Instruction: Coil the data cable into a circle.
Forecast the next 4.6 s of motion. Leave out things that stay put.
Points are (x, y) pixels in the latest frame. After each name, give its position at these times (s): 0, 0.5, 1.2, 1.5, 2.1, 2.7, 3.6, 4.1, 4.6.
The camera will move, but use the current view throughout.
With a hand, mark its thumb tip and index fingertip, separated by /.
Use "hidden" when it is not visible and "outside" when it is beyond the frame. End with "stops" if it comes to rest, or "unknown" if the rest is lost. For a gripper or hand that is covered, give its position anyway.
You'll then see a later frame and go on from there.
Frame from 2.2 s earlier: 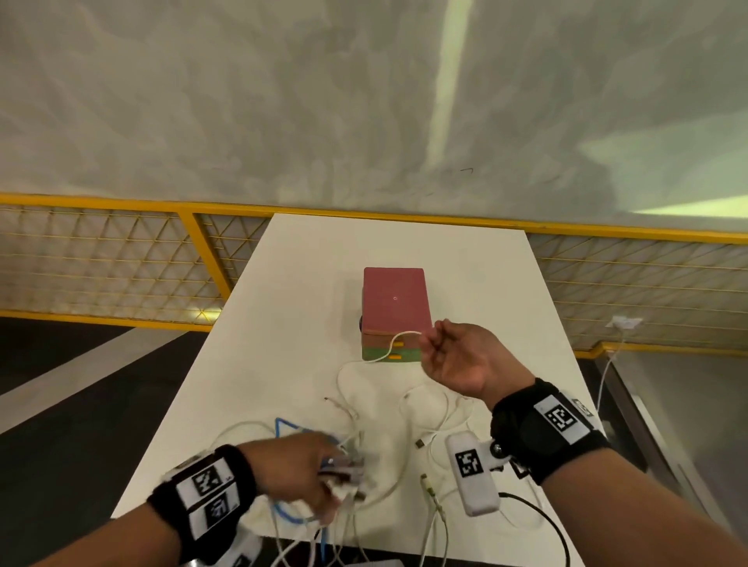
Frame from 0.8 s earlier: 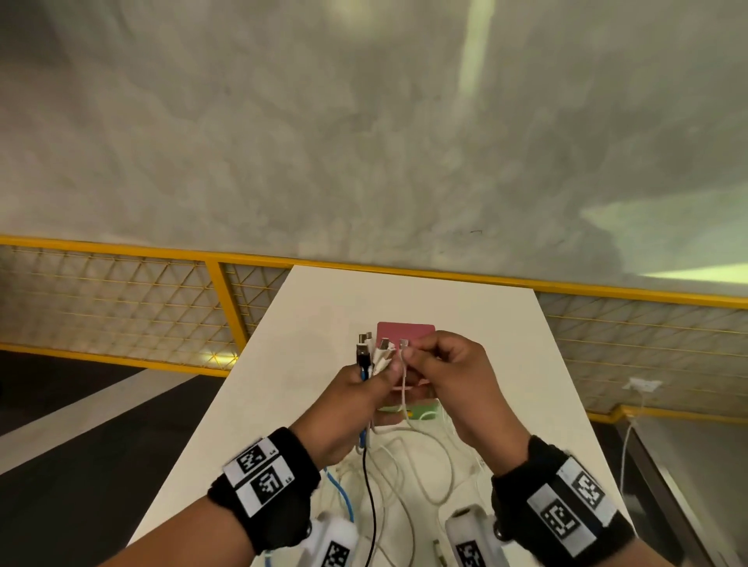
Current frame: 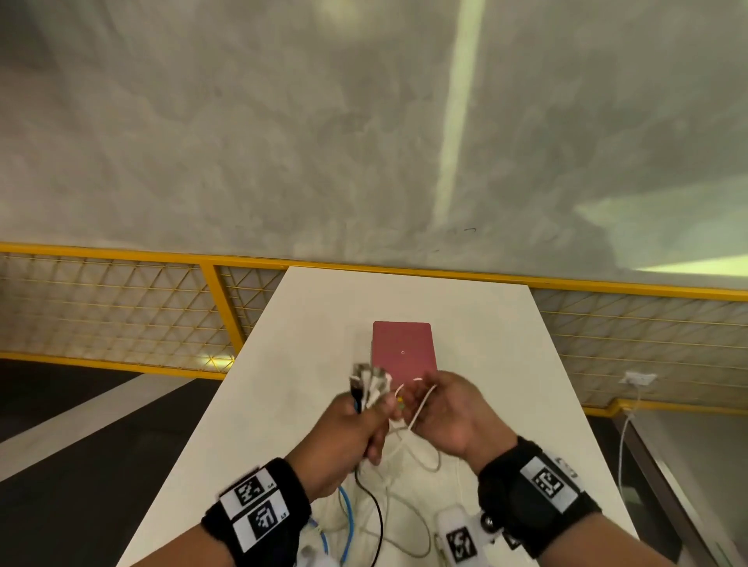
bundle of white, blue and black data cables: (367, 456) (305, 493) (337, 518) (321, 493) (339, 517) (340, 493) (365, 437) (358, 415) (353, 419)
left hand: (391, 393)/(398, 423) (308, 426)/(291, 448) (326, 563)/(309, 544) (342, 429)/(323, 433) (351, 520)/(349, 503) (370, 444)/(364, 458) (376, 359)/(400, 362) (356, 336)/(376, 348) (354, 345)/(377, 360)
right hand: (420, 377)/(416, 382) (473, 368)/(463, 369) (458, 352)/(456, 349) (434, 374)/(430, 370) (411, 444)/(406, 445) (443, 469)/(458, 469) (376, 388)/(374, 397) (392, 378)/(389, 388) (389, 393)/(378, 428)

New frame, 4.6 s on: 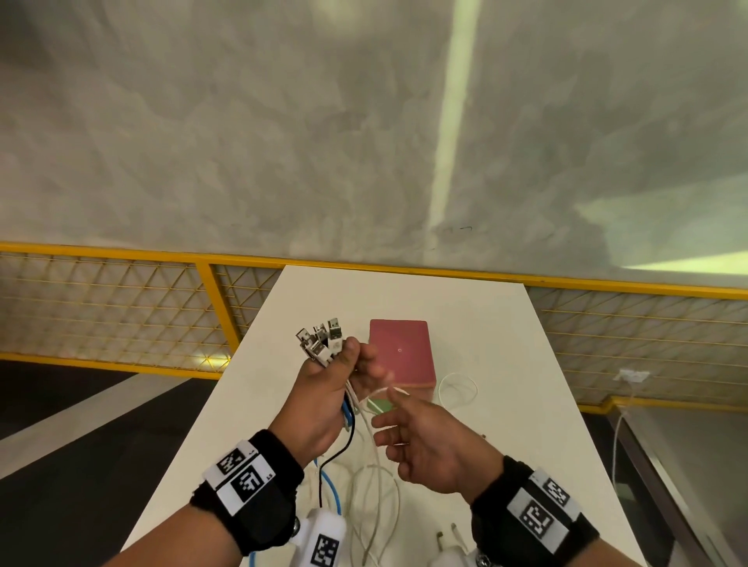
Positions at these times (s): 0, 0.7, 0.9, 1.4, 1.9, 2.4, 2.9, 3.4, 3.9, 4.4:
bundle of white, blue and black data cables: (351, 415) (362, 367) (376, 386) (327, 290) (370, 351) (318, 306) (339, 308) (329, 361) (353, 372) (328, 327)
left hand: (351, 342)/(375, 356) (421, 248)/(432, 277) (434, 295)/(442, 286) (289, 125)/(377, 149) (414, 353)/(437, 391) (326, 241)/(370, 242) (336, 227)/(385, 221) (366, 317)/(417, 325) (388, 386)/(405, 363) (343, 304)/(357, 277)
right hand: (386, 390)/(375, 424) (360, 328)/(353, 296) (372, 326)/(352, 359) (325, 408)/(325, 416) (392, 347)/(382, 353) (349, 295)/(325, 253) (338, 341)/(318, 281) (373, 410)/(367, 405) (381, 360)/(373, 356) (329, 364)/(301, 314)

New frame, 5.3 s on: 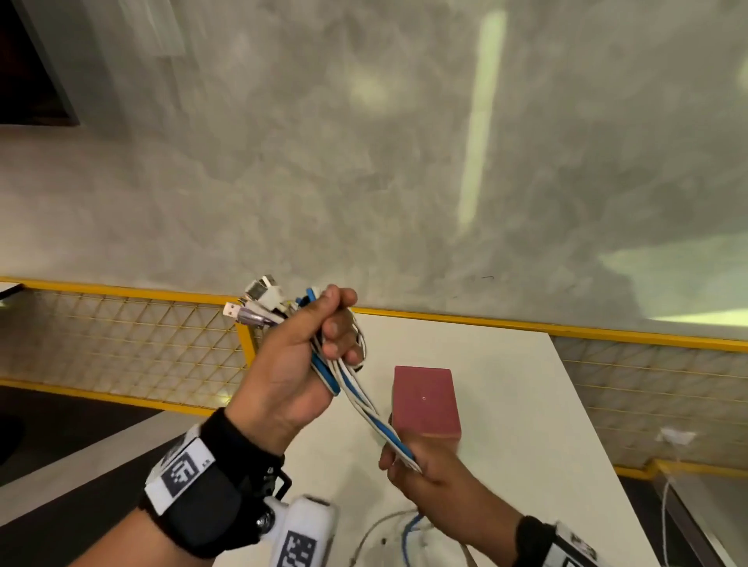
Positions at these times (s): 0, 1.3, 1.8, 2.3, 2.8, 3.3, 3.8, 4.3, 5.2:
bundle of white, blue and black data cables: (337, 368) (353, 342) (399, 394) (396, 385) (401, 458) (378, 377) (368, 368) (349, 359) (418, 465)
left hand: (333, 288)/(354, 295) (341, 255)/(362, 272) (413, 309)/(432, 327) (403, 310)/(421, 326) (436, 475)/(439, 505) (400, 363)/(408, 374) (394, 331)/(408, 333) (376, 343)/(381, 349) (445, 469)/(448, 490)
right hand: (391, 467)/(381, 471) (429, 508)/(434, 511) (436, 550)/(409, 455) (378, 455)/(384, 414) (437, 443)/(448, 442) (405, 378)/(401, 384) (388, 414)/(378, 353) (441, 391)/(420, 422) (421, 396)/(379, 419)

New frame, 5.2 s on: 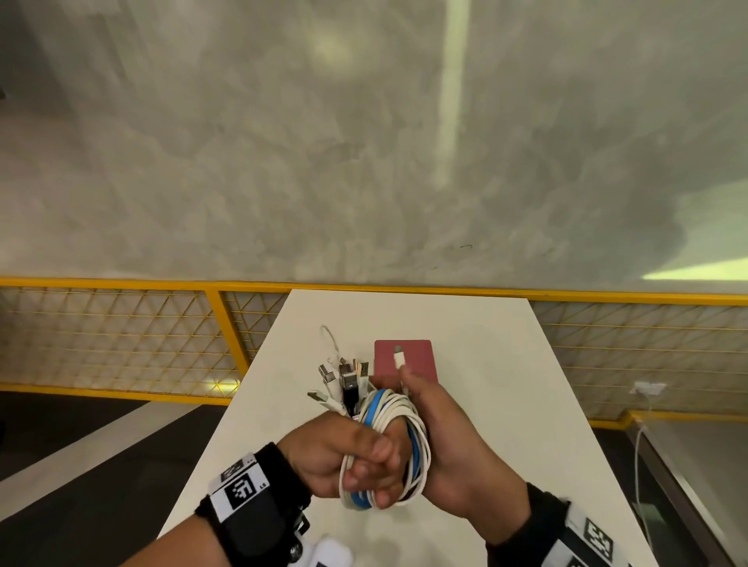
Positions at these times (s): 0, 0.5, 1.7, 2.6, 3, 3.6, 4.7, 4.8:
bundle of white, blue and black data cables: (386, 438) (394, 417) (404, 400) (393, 415) (366, 386) (373, 392) (377, 407) (376, 417)
left hand: (412, 441)/(416, 461) (404, 412)/(415, 407) (401, 395)/(410, 367) (399, 391)/(408, 379) (361, 364)/(371, 354) (368, 370)/(378, 361) (384, 388)/(397, 384) (384, 398)/(398, 394)
right hand: (389, 369)/(348, 395) (396, 383)/(394, 377) (395, 374)/(399, 359) (404, 347)/(389, 346) (421, 327)/(405, 330) (419, 369)/(383, 382) (394, 389)/(382, 381) (394, 397)/(378, 390)

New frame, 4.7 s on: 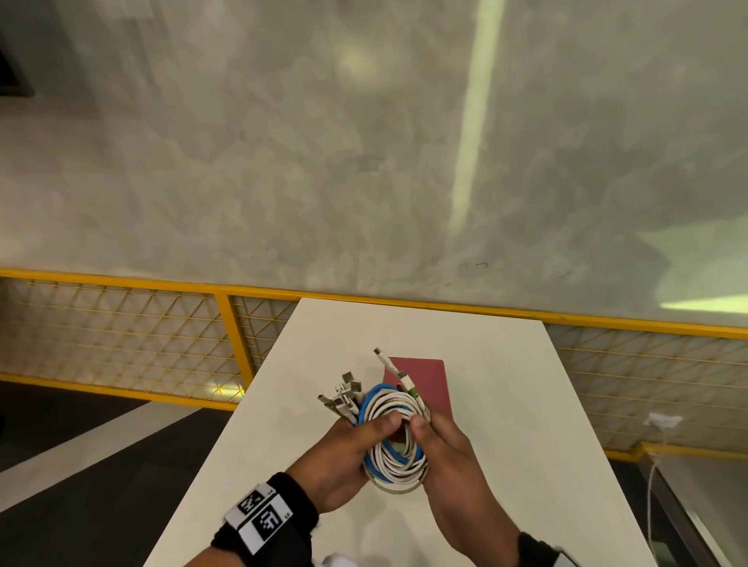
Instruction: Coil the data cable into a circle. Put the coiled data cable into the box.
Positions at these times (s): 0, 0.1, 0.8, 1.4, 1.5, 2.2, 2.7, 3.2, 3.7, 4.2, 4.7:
bundle of white, blue and black data cables: (392, 435) (390, 445) (359, 481) (324, 464) (325, 463) (361, 478) (418, 494) (420, 490) (419, 489) (418, 477) (419, 467)
pink and green drawer box: (423, 389) (423, 389) (423, 389) (412, 397) (413, 397) (417, 407) (417, 398) stops
left hand: (401, 416)/(414, 411) (401, 426)/(414, 421) (359, 454)/(372, 452) (327, 440)/(343, 435) (328, 439)/(343, 433) (368, 457)/(378, 455) (440, 474)/(445, 470) (435, 478)/(409, 454) (411, 473)/(401, 451) (408, 458)/(404, 443) (428, 521)/(422, 448)
right hand: (411, 417)/(397, 407) (410, 425)/(393, 415) (376, 419)/(368, 426) (412, 438)/(409, 445) (412, 441)/(409, 445) (412, 511)/(408, 530) (432, 454)/(421, 435) (433, 479)/(427, 483) (438, 477)/(431, 484) (435, 461)/(429, 469) (433, 443)/(427, 446)

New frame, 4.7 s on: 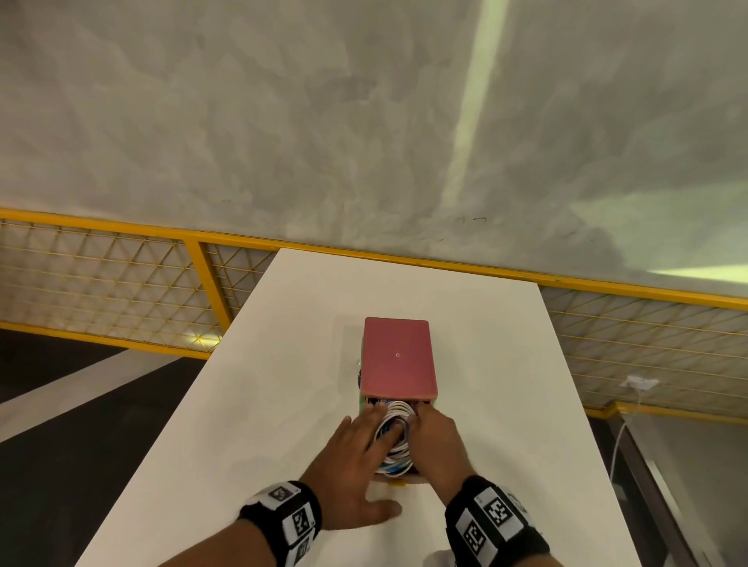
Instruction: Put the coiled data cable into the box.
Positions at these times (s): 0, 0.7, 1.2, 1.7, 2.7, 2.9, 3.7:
bundle of white, blue and black data cables: (396, 438) (405, 430) (403, 423) (397, 417) (397, 407) (397, 407) hidden
left hand: (402, 497)/(400, 420) (391, 472)/(412, 421) (411, 461)/(410, 428) (410, 446)/(395, 391) (396, 436)/(372, 373) (374, 430)/(375, 369) (364, 406)/(360, 387)
right hand: (413, 415)/(406, 417) (431, 412)/(445, 402) (428, 414)/(423, 425) (420, 395)/(424, 421) (401, 437)/(424, 382) (420, 439)/(418, 384) (417, 415)/(422, 393)

